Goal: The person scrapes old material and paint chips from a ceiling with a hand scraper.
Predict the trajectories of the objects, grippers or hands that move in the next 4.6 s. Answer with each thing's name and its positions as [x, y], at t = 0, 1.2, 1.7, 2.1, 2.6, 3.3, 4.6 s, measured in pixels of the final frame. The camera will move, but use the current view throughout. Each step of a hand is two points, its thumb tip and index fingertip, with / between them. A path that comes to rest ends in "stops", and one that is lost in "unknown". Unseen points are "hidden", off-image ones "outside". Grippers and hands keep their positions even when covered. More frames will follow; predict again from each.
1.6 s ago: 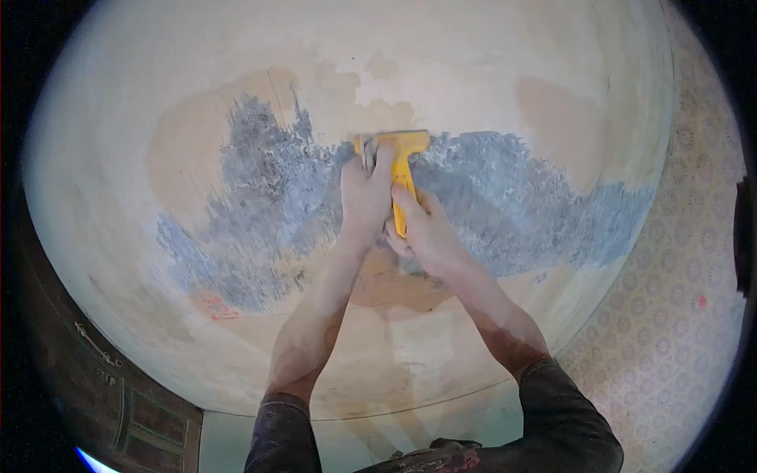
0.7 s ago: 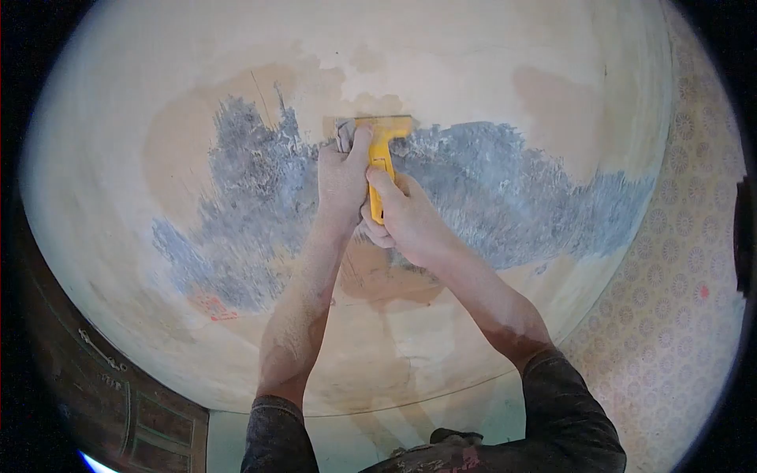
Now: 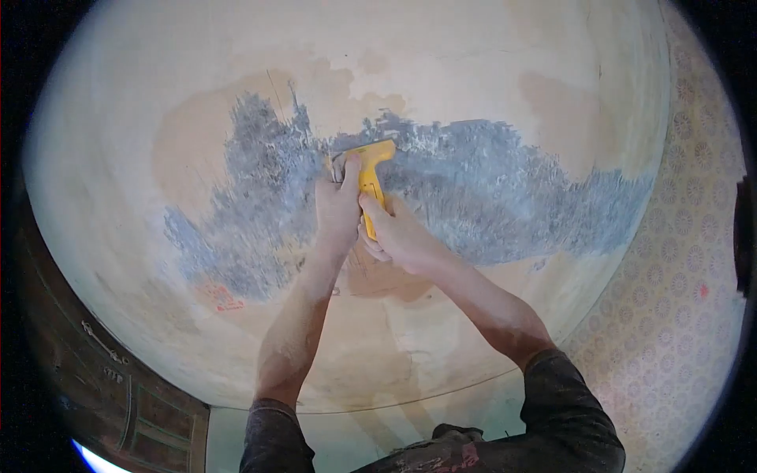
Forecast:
yellow hand scraper: [368, 175] [327, 156] [324, 166] [324, 142] [424, 395] [544, 405] [574, 334]
folded gray piece of sandpaper: [337, 168] [294, 148] [291, 158] [289, 130] [440, 304] [533, 410] [566, 338]
left hand: [353, 147]/[365, 159] [316, 138]/[325, 146] [308, 147]/[319, 156] [314, 124]/[324, 138] [422, 381]/[422, 387] [550, 406]/[543, 411] [571, 336]/[571, 341]
right hand: [359, 183]/[358, 206] [316, 172]/[316, 194] [311, 182]/[308, 200] [314, 161]/[310, 182] [417, 400]/[416, 412] [542, 416]/[533, 424] [575, 345]/[570, 348]

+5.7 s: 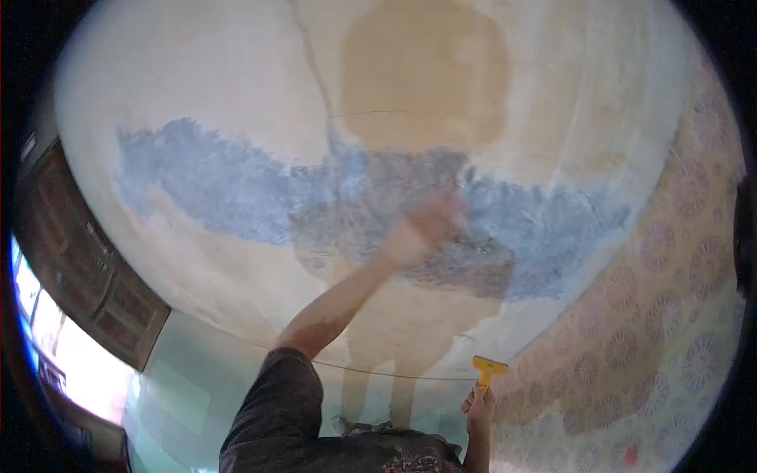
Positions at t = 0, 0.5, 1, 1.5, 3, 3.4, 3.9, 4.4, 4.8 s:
yellow hand scraper: [487, 374] [473, 368] [417, 366] [405, 387] [345, 363] [388, 316] [400, 299] [391, 289] [392, 292]
folded gray piece of sandpaper: hidden [264, 224] [362, 377] hidden [322, 359] [367, 322] [382, 306] [373, 296] [374, 297]
left hand: [439, 230]/[456, 220] [271, 224]/[266, 210] [365, 382]/[368, 378] [381, 379]/[395, 385] [334, 361]/[336, 371] [379, 318]/[379, 334] [390, 297]/[396, 309] [383, 290]/[390, 297] [378, 287]/[386, 291]
right hand: [479, 382]/[476, 389] [464, 378]/[463, 387] [421, 374]/[418, 387] [396, 392]/[398, 404] [342, 373]/[331, 380] [384, 326]/[381, 334] [396, 308]/[395, 315] [390, 303]/[393, 306] [385, 299]/[388, 301]

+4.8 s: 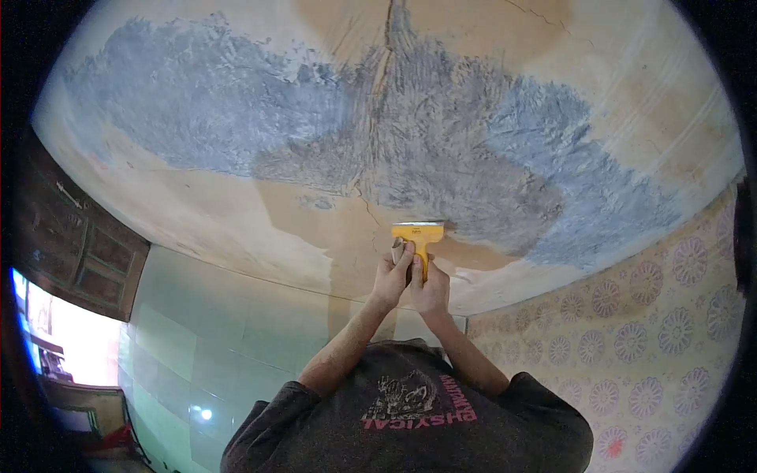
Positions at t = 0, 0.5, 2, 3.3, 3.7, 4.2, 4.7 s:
yellow hand scraper: [420, 245] [418, 245] [404, 228] [362, 250] [330, 218] [332, 218] [308, 213]
folded gray piece of sandpaper: [397, 251] [394, 249] [379, 235] [338, 258] [309, 227] [309, 227] [288, 222]
left hand: [404, 239]/[412, 243] [407, 243]/[418, 251] [394, 230]/[400, 251] [352, 251]/[362, 266] [319, 217]/[331, 231] [312, 211]/[323, 224] [298, 214]/[309, 223]
right hand: [412, 255]/[412, 254] [413, 258]/[412, 263] [400, 249]/[403, 245] [358, 266]/[351, 272] [328, 237]/[332, 228] [319, 233]/[331, 218] [309, 234]/[320, 218]

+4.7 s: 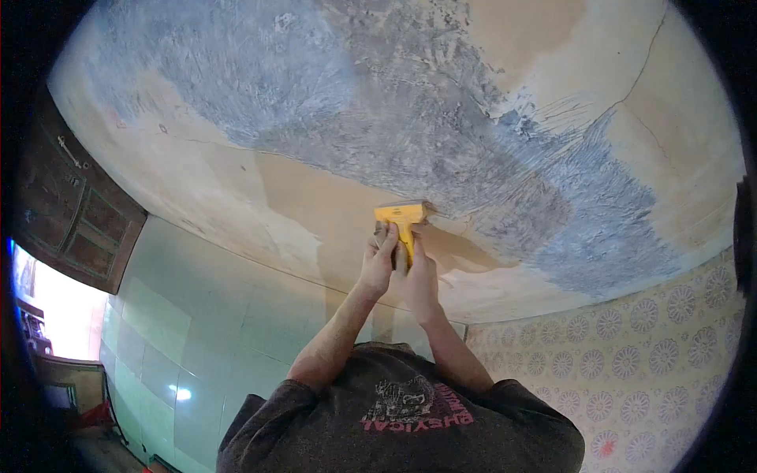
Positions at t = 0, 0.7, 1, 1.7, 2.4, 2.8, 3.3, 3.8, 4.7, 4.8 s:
yellow hand scraper: [403, 227] [396, 303] [369, 313] [324, 310] [249, 243] [200, 184] [197, 151] [200, 144] [203, 154] [209, 164]
folded gray piece of sandpaper: [381, 233] [375, 303] [351, 315] [303, 327] [226, 247] [184, 188] [181, 158] [182, 154] [182, 158] [190, 168]
left hand: [394, 226]/[404, 237] [388, 300]/[385, 312] [363, 314]/[359, 325] [316, 319]/[322, 326] [237, 242]/[241, 262] [192, 182]/[195, 198] [189, 149]/[190, 168] [189, 142]/[198, 152] [191, 150]/[192, 169] [196, 161]/[199, 180]
right hand: [403, 249]/[413, 233] [388, 314]/[382, 326] [366, 322]/[361, 334] [325, 317]/[320, 326] [247, 253]/[241, 264] [193, 193]/[193, 201] [189, 161]/[203, 165] [189, 156]/[207, 158] [196, 164]/[213, 168] [199, 176]/[212, 181]

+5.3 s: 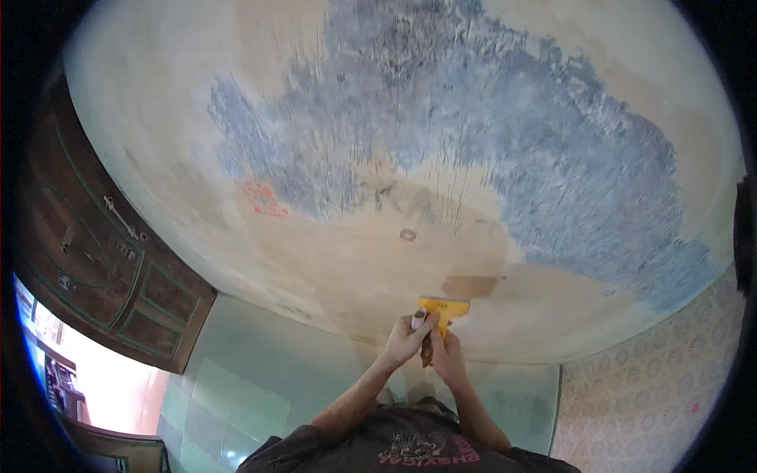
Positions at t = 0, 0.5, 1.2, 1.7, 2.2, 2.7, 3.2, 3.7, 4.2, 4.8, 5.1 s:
yellow hand scraper: [444, 319] [430, 336] [426, 347] [341, 302] [316, 208] [318, 174] [319, 149] [292, 154] [259, 109] [252, 122] [247, 119]
folded gray piece of sandpaper: [419, 319] [407, 341] [387, 359] hidden hidden hidden hidden hidden hidden hidden hidden
left hand: [435, 315]/[438, 334] [420, 339]/[421, 352] [395, 360]/[395, 364] [326, 307]/[334, 313] [306, 204]/[330, 225] [305, 157]/[337, 178] [304, 149]/[340, 169] [282, 136]/[317, 153] [249, 108]/[281, 123] [242, 119]/[269, 143] [239, 117]/[264, 141]
right hand: [436, 328]/[429, 344] [427, 349]/[424, 357] [418, 360]/[421, 368] [335, 314]/[331, 312] [306, 232]/[297, 236] [305, 192]/[304, 195] [300, 185]/[304, 186] [277, 168]/[272, 182] [246, 140]/[244, 144] [241, 151]/[237, 160] [235, 149]/[230, 159]

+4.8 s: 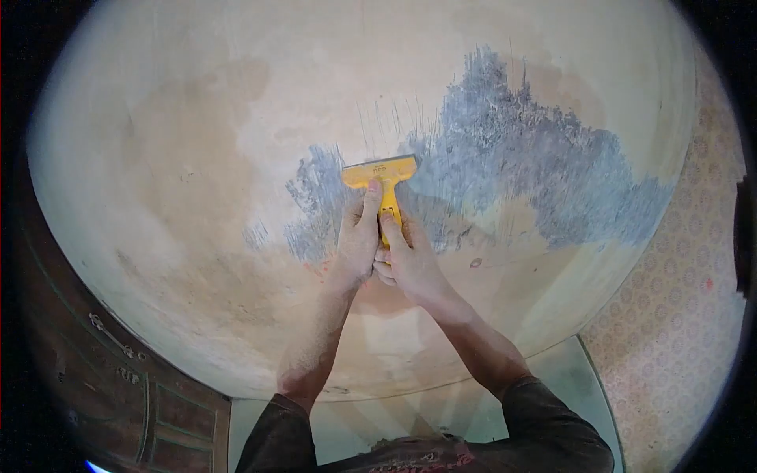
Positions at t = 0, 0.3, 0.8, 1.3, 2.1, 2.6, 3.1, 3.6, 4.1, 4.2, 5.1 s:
yellow hand scraper: [386, 192] [379, 189] [365, 195] [357, 215] [343, 186] [375, 217] [378, 186] [363, 176] [358, 192] [360, 217] [399, 212]
left hand: [374, 189]/[395, 210] [368, 187]/[389, 209] [353, 188]/[372, 209] [341, 195]/[365, 213] [331, 178]/[349, 202] [363, 199]/[373, 225] [367, 177]/[383, 199] [350, 179]/[371, 197] [345, 192]/[363, 214] [348, 205]/[362, 228] [241, 163]/[229, 129]
right hand: [386, 219]/[376, 230] [379, 218]/[369, 230] [365, 217]/[354, 232] [355, 225]/[347, 241] [341, 210]/[335, 232] [371, 228]/[360, 244] [379, 206]/[368, 220] [365, 199]/[354, 217] [357, 216]/[349, 237] [357, 224]/[350, 245] [397, 239]/[423, 204]

